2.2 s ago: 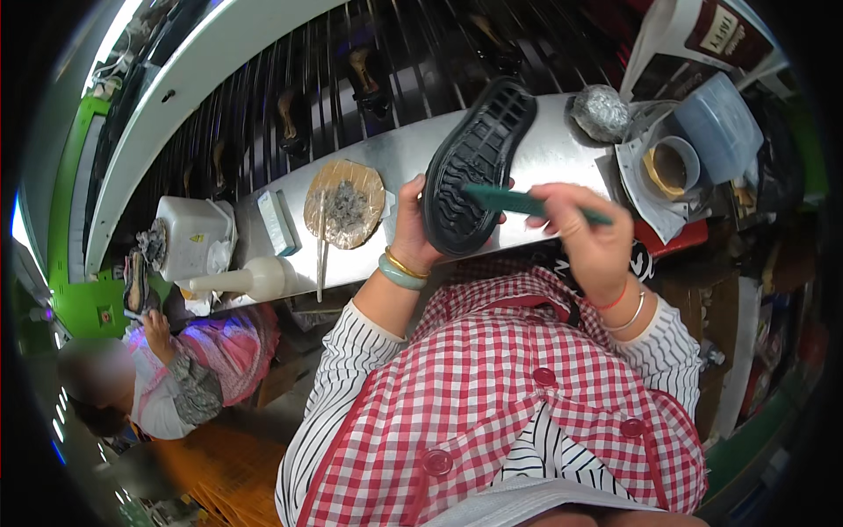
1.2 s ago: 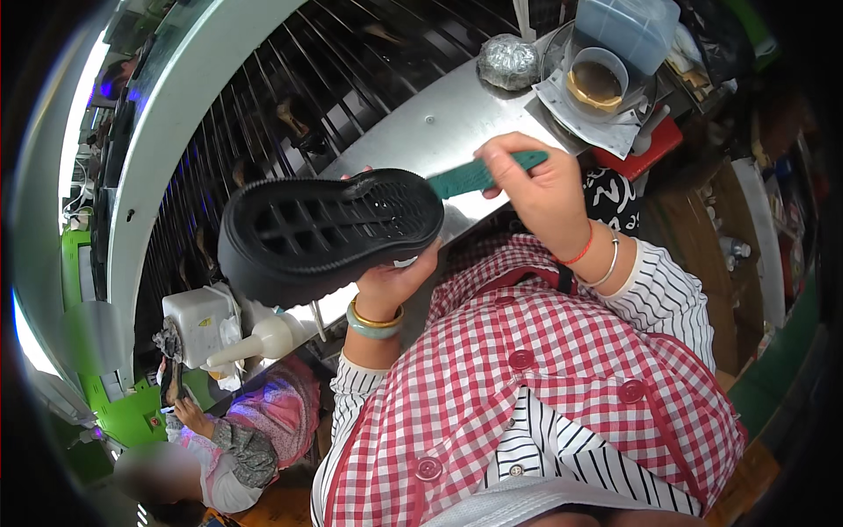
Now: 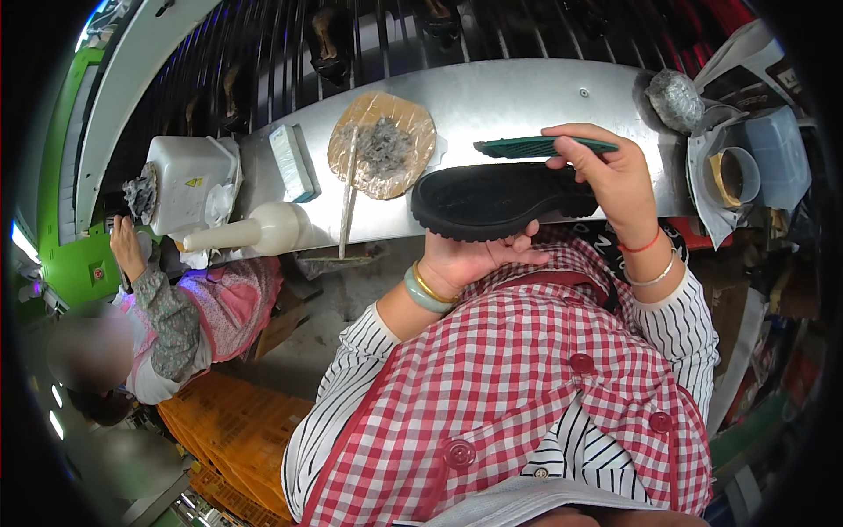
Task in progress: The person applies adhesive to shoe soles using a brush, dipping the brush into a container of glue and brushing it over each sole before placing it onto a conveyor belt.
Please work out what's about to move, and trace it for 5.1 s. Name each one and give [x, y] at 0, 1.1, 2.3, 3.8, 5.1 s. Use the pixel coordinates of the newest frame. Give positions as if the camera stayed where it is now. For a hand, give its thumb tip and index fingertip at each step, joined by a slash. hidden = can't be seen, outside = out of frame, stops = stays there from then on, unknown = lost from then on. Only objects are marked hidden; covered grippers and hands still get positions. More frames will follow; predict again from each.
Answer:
green glue brush: [540, 146] [614, 153] [599, 191] hidden hidden
black rubber shoe sole: [503, 199] [496, 194] [555, 202] hidden hidden
left hand: [446, 176]/[521, 179] [436, 189]/[512, 185] [549, 249]/[542, 191] [506, 140]/[514, 124] unknown
right hand: [556, 145]/[543, 135] [622, 149]/[616, 140] [612, 187]/[607, 184] [625, 117]/[628, 85] [556, 123]/[554, 107]

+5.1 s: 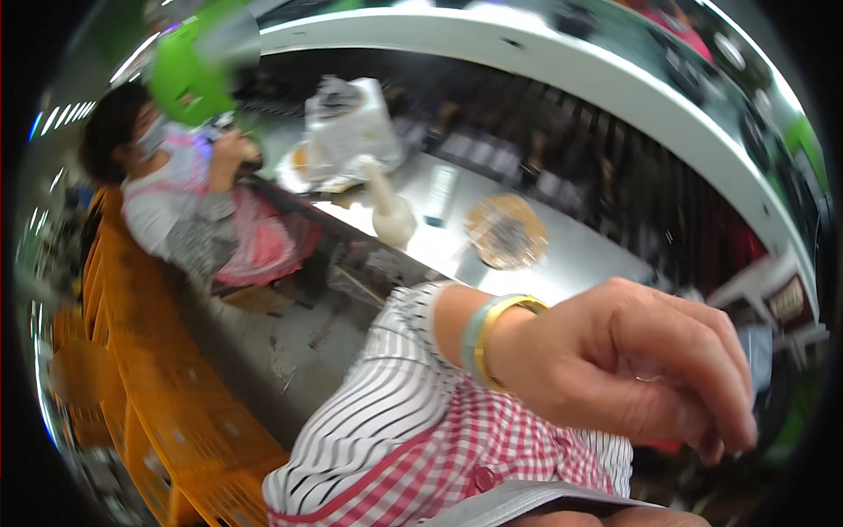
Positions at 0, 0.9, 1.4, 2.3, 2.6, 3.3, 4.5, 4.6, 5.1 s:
green glue brush: hidden [613, 290] [618, 297] [615, 293] [622, 297] [627, 308] stops
right hand: [600, 299]/[606, 288] [588, 306]/[593, 291] [596, 310]/[600, 292] [592, 314]/[594, 295] [590, 311]/[598, 297] [602, 320]/[606, 304] [608, 329]/[612, 301] stops

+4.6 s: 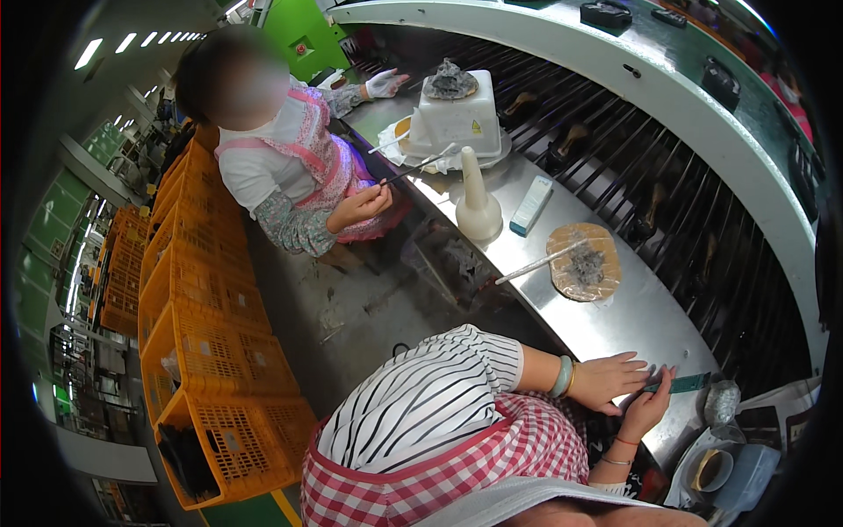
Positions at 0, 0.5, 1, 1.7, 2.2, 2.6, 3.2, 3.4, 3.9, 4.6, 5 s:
left hand: [617, 413]/[642, 384] [599, 398]/[628, 357] [617, 377]/[628, 352] [615, 373]/[625, 353] [612, 373]/[625, 351] [612, 372]/[625, 351] [612, 371]/[626, 350] [612, 370]/[626, 351] [611, 368]/[624, 352] [609, 367]/[622, 352] [660, 306]/[678, 288]

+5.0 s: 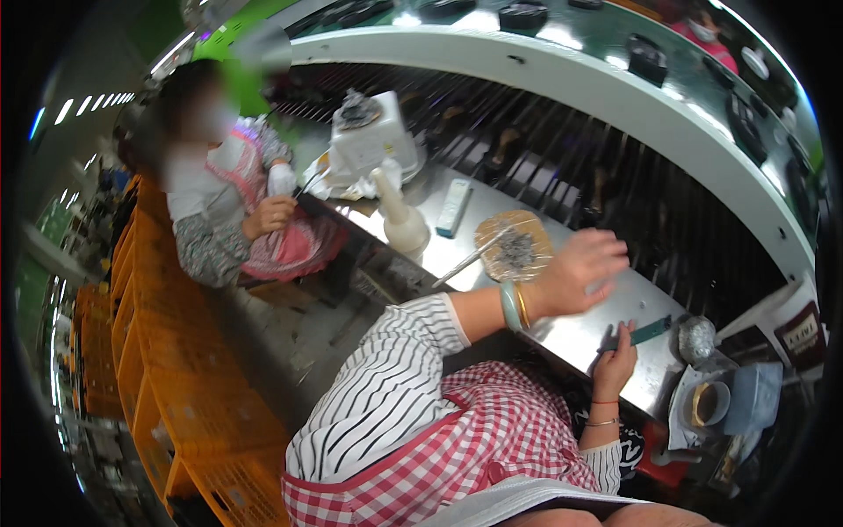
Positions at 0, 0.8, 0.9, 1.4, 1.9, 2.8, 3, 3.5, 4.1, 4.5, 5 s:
green glue brush: [640, 335] [631, 335] [629, 337] [668, 387] [697, 410] [696, 408] [698, 413] [698, 411] [710, 416] stops
black rubber shoe sole: [645, 58] [648, 57] [645, 54] [654, 270] [616, 296] [604, 293] [604, 293] [604, 293] [580, 280] [601, 324] [632, 337]
left hand: [608, 282]/[622, 260] [665, 79]/[633, 49] [659, 60]/[625, 34] [596, 305]/[621, 248] [577, 333]/[594, 318] [610, 358]/[624, 354] [618, 380]/[636, 376] [607, 384]/[622, 381] [560, 282]/[557, 259] [583, 326]/[586, 314] [615, 315]/[626, 342]
right hand: [616, 348]/[620, 324] [607, 353]/[612, 332] [607, 354]/[611, 335] [647, 404]/[656, 377] [674, 422]/[686, 393] [672, 422]/[686, 393] [674, 425]/[691, 395] [674, 422]/[691, 392] [701, 432]/[718, 411] [722, 421]/[724, 414] [727, 416]/[725, 410]

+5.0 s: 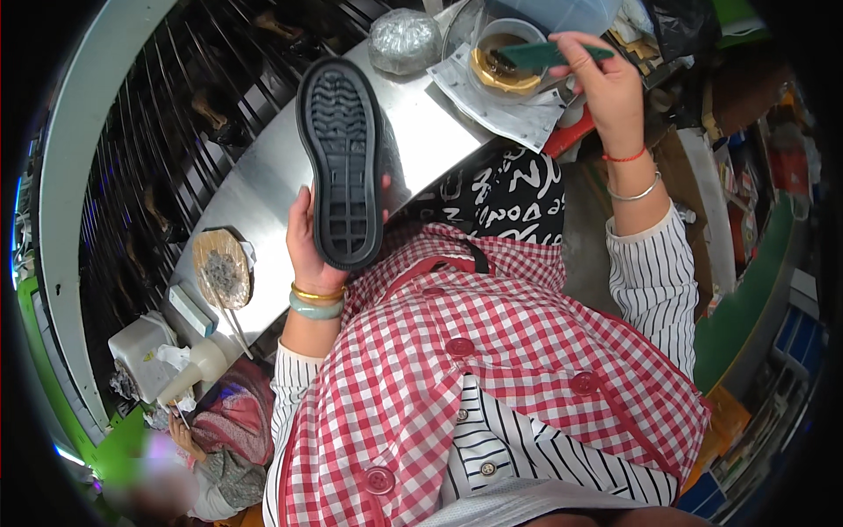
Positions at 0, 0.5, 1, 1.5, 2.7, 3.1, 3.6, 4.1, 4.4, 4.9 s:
green glue brush: [547, 55] [535, 80] [395, 133] [384, 205] [347, 240] [427, 203] [565, 61] [514, 87] [429, 82] [385, 175]
black rubber shoe sole: [342, 163] [355, 163] [363, 172] [329, 151] [382, 239] [373, 240] [324, 160] [349, 156] [361, 158] [342, 148]
left hand: [300, 187]/[355, 163] [293, 187]/[366, 157] [288, 208]/[371, 165] [271, 188]/[339, 137] [307, 171]/[399, 178] [293, 170]/[388, 189] [250, 195]/[306, 159] [306, 201]/[363, 173] [310, 215]/[381, 179] [298, 205]/[362, 169]
right hand: [566, 43]/[555, 37] [572, 64]/[550, 64] [421, 105]/[400, 106] [402, 185]/[383, 179] [328, 236]/[339, 236] [422, 189]/[422, 193] [585, 51]/[571, 46] [556, 71]/[531, 72] [471, 65]/[435, 58] [412, 160]/[386, 152]

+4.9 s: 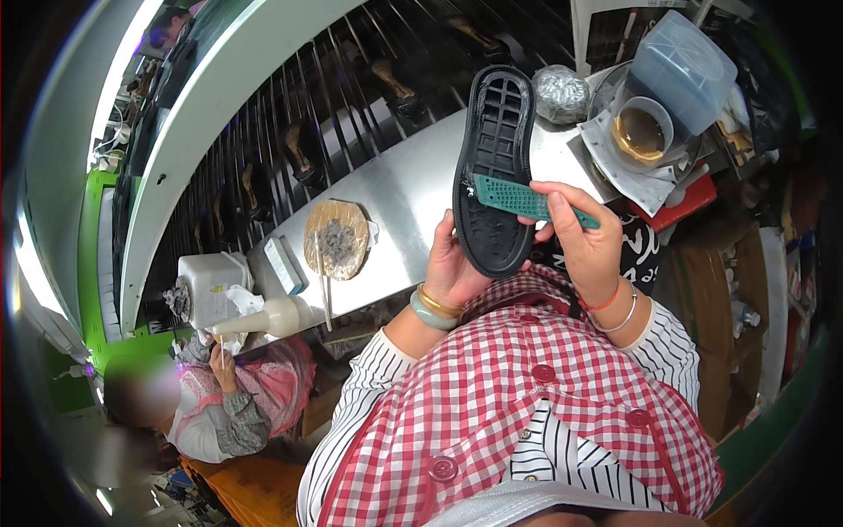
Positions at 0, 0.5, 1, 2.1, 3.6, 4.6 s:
green glue brush: [529, 203] [509, 254] [447, 241] [528, 195] [514, 192] [432, 217]
black rubber shoe sole: [495, 171] [493, 184] [477, 223] [447, 226] [368, 211] [445, 244]
left hand: [441, 207]/[503, 195] [427, 203]/[493, 201] [409, 201]/[463, 219] [400, 184]/[436, 218] [474, 244]/[404, 170] [399, 243]/[452, 225]
right hand: [555, 197]/[533, 185] [531, 242]/[511, 236] [448, 223]/[441, 228] [532, 177]/[526, 185] [521, 180]/[511, 178] [441, 212]/[429, 209]

